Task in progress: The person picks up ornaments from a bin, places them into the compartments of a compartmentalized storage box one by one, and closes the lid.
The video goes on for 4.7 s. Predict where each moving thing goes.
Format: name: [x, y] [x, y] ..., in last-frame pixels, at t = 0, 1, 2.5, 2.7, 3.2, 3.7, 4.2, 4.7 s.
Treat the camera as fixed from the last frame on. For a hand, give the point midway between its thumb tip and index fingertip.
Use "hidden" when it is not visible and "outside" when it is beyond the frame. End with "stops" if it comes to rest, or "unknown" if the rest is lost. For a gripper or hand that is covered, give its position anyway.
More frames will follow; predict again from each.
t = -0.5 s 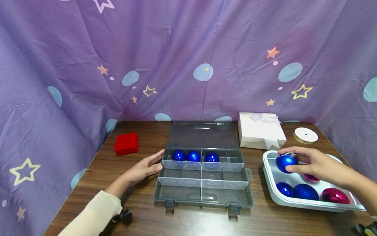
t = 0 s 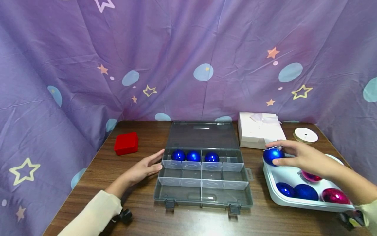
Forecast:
matte blue ball ornament: [273, 156] [241, 152] [226, 158] stops
right hand: [272, 152] [239, 150] [252, 152] [255, 153] [268, 158] [276, 170] [280, 178] [283, 183]

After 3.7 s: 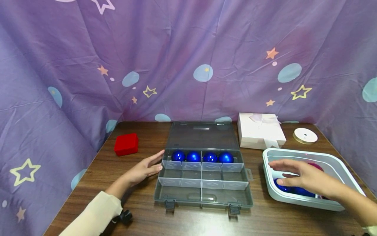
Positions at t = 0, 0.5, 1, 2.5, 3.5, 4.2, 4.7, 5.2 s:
shiny blue ball ornament: [282, 186] [282, 186] [284, 186] [279, 167] [217, 161] [182, 167] [176, 169] [172, 172]
right hand: [276, 170] [280, 178] [283, 183] [281, 160] [219, 156] [186, 161] [179, 160] [187, 159]

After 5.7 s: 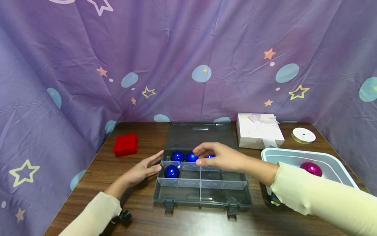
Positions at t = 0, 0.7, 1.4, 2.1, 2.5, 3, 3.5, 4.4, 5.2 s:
glittery blue ball ornament: [303, 190] [303, 190] [303, 190] [303, 190] [303, 190] [294, 188] [292, 185] [287, 165] [255, 152]
right hand: [200, 157] [227, 154] [258, 157] [285, 171] [290, 181] [289, 184] [289, 181] [285, 159] [254, 148]

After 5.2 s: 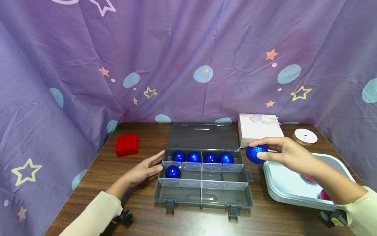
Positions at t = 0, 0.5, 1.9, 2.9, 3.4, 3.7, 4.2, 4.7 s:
glittery blue ball ornament: [257, 153] [229, 154] [192, 170] [190, 173] stops
right hand: [256, 149] [227, 149] [192, 168] [195, 167] [207, 163] [216, 162] [232, 160] [253, 157]

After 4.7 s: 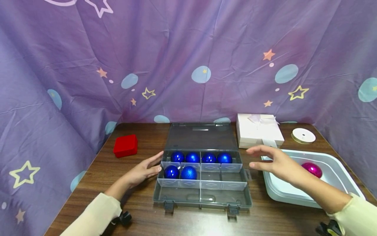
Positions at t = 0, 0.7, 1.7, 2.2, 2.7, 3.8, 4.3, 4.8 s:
shiny pink ball ornament: [312, 170] [312, 170] [303, 172] [298, 173] [296, 170] [281, 162] [266, 159] [243, 161]
right hand: [251, 156] [292, 155] [297, 166] [291, 172] [290, 169] [276, 161] [262, 159] [239, 160]

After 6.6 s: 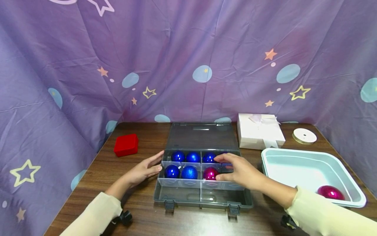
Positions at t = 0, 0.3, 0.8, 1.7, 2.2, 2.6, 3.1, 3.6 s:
shiny pink ball ornament: [330, 193] [330, 193] [330, 193] [330, 193] [330, 193] [316, 193] [313, 191] [305, 187]
right hand: [220, 167] [226, 164] [244, 159] [286, 161] [302, 170] [300, 174] [297, 180] [297, 181]

